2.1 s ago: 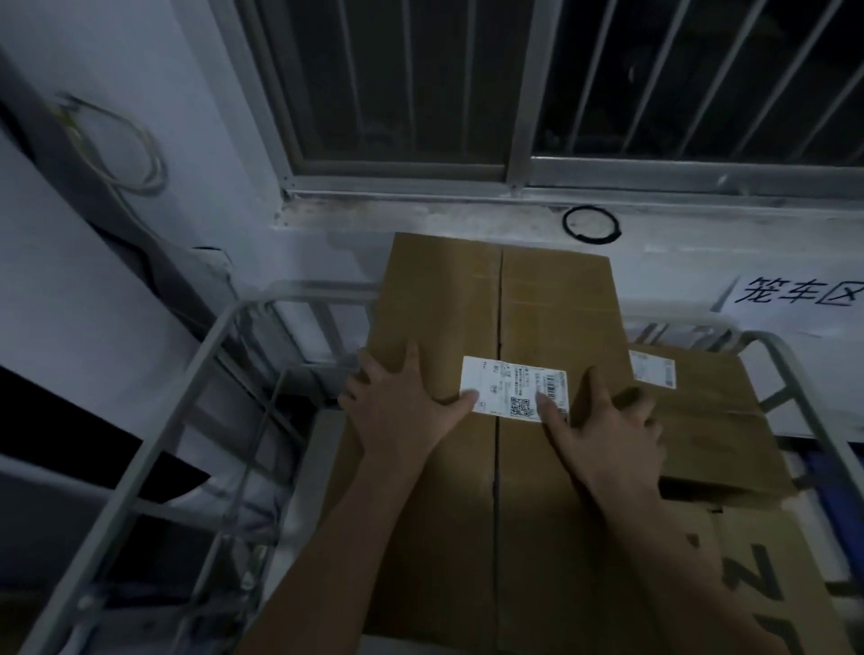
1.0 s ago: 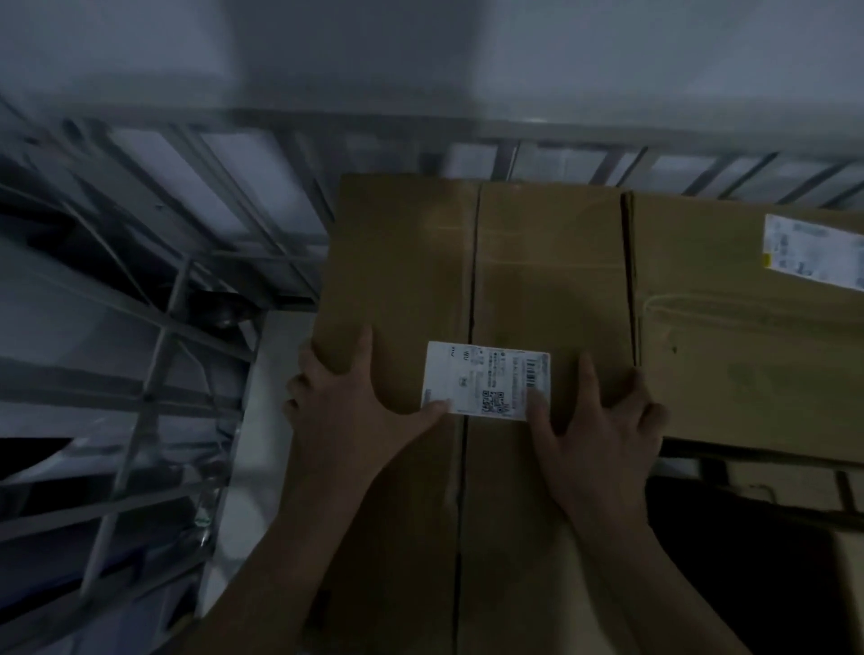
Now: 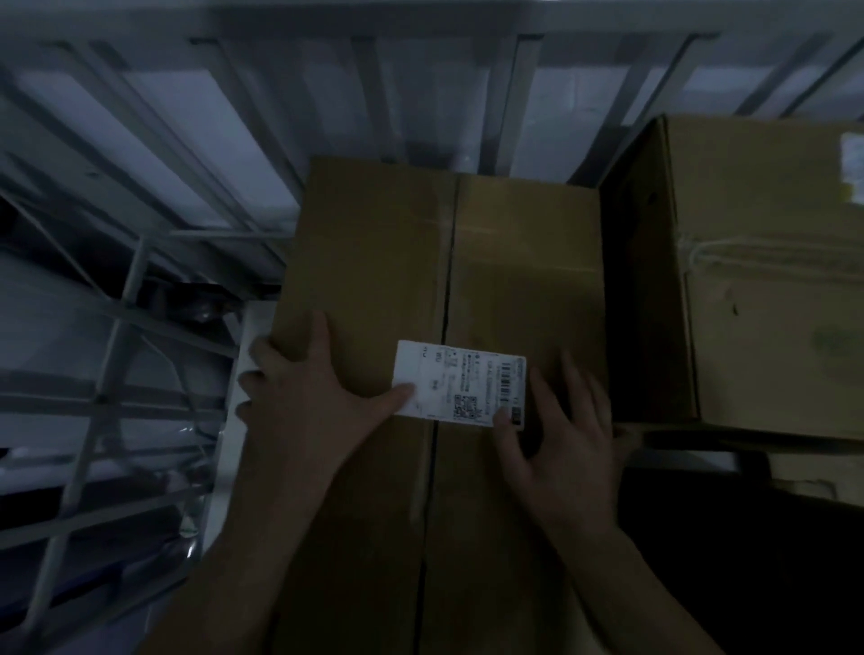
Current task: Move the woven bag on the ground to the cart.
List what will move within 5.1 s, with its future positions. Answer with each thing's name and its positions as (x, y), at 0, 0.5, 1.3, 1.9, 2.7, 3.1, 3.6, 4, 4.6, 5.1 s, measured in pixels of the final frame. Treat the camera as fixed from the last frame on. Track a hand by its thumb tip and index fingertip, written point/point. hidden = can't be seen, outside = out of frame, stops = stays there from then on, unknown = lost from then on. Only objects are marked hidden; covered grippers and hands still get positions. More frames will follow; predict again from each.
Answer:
brown cardboard box with white label: (437, 412) (454, 434) (467, 462) stops
left hand: (414, 386)/(313, 312) (427, 426)/(349, 368) (378, 410)/(353, 376) unknown
right hand: (507, 414)/(534, 372) (506, 433)/(525, 407) (505, 416)/(506, 413) unknown

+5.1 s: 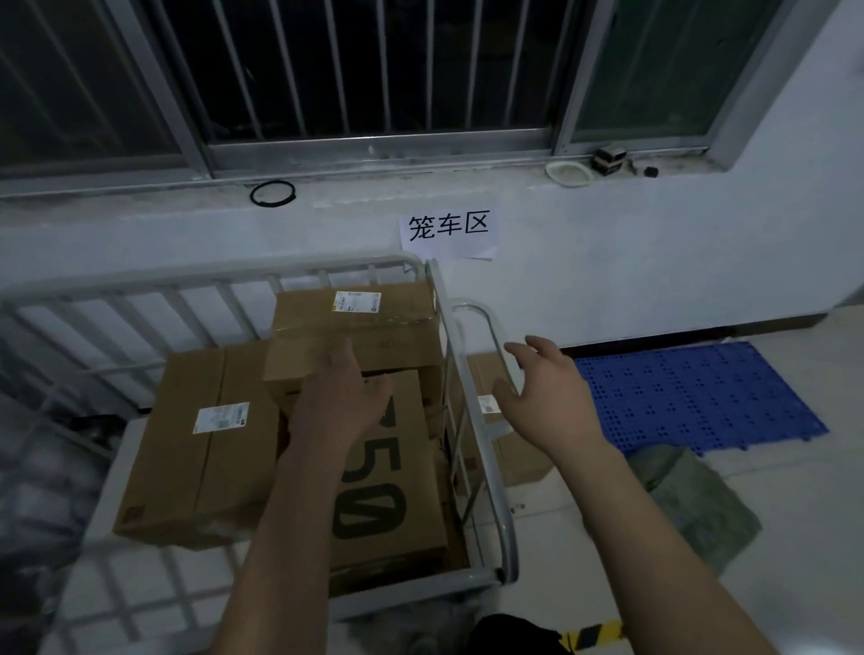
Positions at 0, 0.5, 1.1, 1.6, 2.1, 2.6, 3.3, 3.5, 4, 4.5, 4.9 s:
brown cardboard box with red-stamped label: (499, 425) (499, 425) (499, 425) (499, 425) (499, 425) (492, 421) (497, 425) (504, 431) (570, 381) (679, 303) (730, 303)
left hand: (386, 373)/(354, 345) (473, 361)/(447, 346) (618, 344)/(583, 333) (569, 395)/(551, 399) (498, 431)/(476, 425) (485, 424)/(459, 409) (486, 423)/(460, 408) (493, 429)/(465, 415) (551, 368)/(512, 350) (653, 278)/(587, 257) (693, 264)/(613, 243)
right hand: (498, 381)/(509, 345) (556, 374)/(561, 327) (697, 324)/(689, 296) (626, 370)/(624, 347) (536, 431)/(536, 409) (507, 411)/(509, 398) (514, 418)/(516, 402) (520, 427)/(523, 411) (582, 364)/(594, 349) (701, 284)/(709, 269) (755, 277)/(759, 257)

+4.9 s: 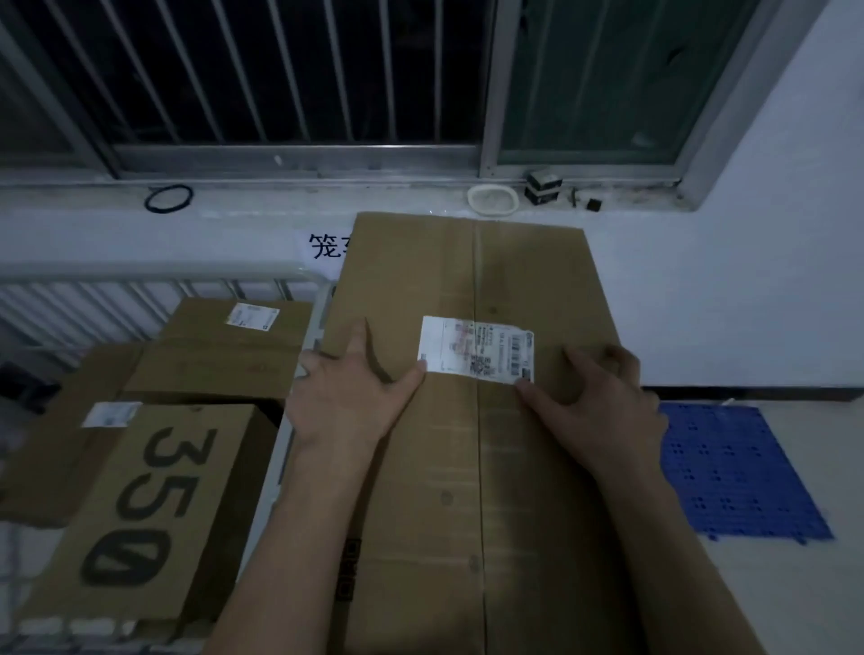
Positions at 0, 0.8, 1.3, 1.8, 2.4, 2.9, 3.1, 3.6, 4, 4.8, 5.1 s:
brown cardboard box with red-stamped label: (479, 412) (284, 436) (157, 425) (113, 386) outside outside outside outside outside outside (25, 372)
left hand: (427, 357)/(357, 313) (226, 389)/(162, 328) (93, 380)/(49, 321) (46, 356)/(5, 301) outside outside outside outside outside outside outside
right hand: (518, 383)/(568, 349) (326, 402)/(401, 361) (180, 401)/(284, 359) (137, 353)/(239, 318) outside/(51, 329) outside/(29, 337) outside/(16, 338) outside outside (27, 363)/(76, 349) (47, 372)/(96, 357)

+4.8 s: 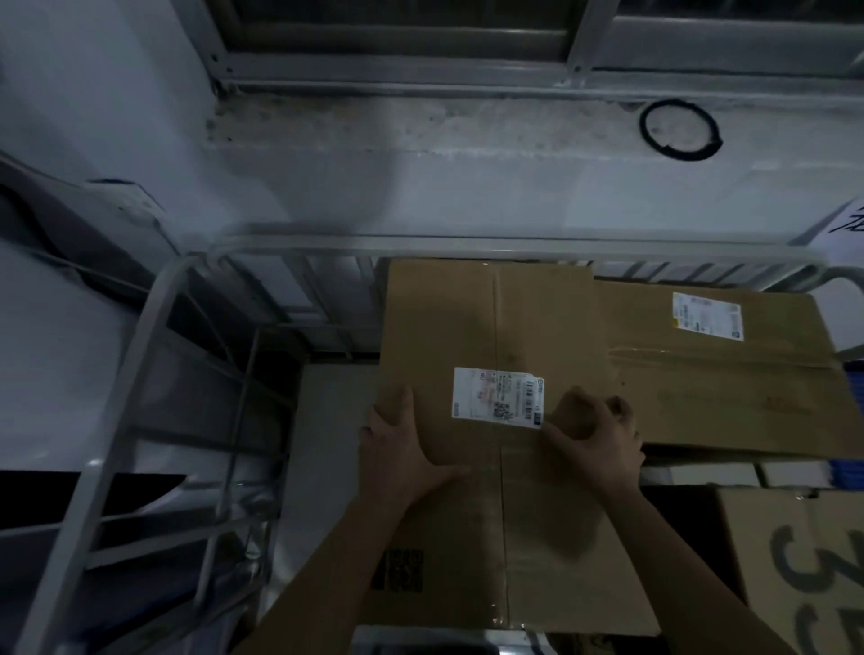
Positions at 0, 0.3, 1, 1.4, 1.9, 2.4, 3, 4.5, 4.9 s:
brown shoebox marked 350: (810, 581) (810, 581) (810, 581) (810, 581) (810, 581) (810, 581) (799, 599) (861, 619) (842, 605)
left hand: (476, 470)/(399, 384) (477, 462)/(409, 383) (473, 462)/(411, 386) (447, 436)/(414, 390) (499, 531)/(471, 470) (725, 630)/(678, 537) outside/(832, 614) outside outside
right hand: (541, 426)/(578, 395) (539, 429)/(573, 396) (534, 429)/(579, 403) (564, 467)/(600, 433) (681, 619)/(724, 576) outside outside outside outside

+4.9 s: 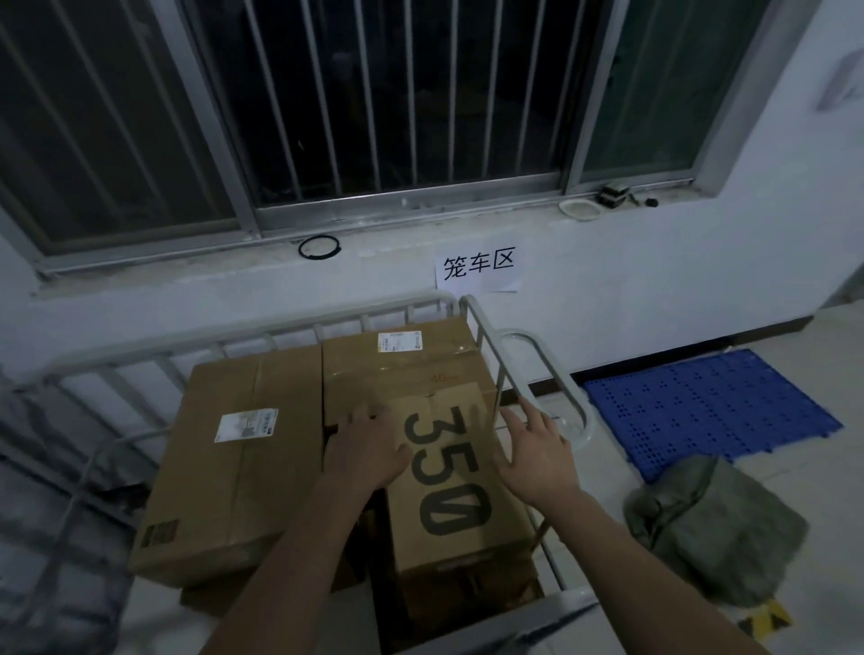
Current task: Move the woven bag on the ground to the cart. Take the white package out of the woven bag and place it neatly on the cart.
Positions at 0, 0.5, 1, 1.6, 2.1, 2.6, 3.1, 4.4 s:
left hand: (414, 445)/(391, 411) (547, 446)/(515, 412) (597, 444)/(567, 432) (631, 439)/(593, 409) (757, 423)/(704, 397) (814, 433)/(759, 407) (848, 458)/(772, 423) (715, 524)/(676, 489)
right hand: (491, 448)/(500, 404) (614, 443)/(608, 404) (664, 450)/(654, 410) (706, 445)/(697, 404) (822, 413)/(807, 374) outside outside (713, 521)/(700, 486)

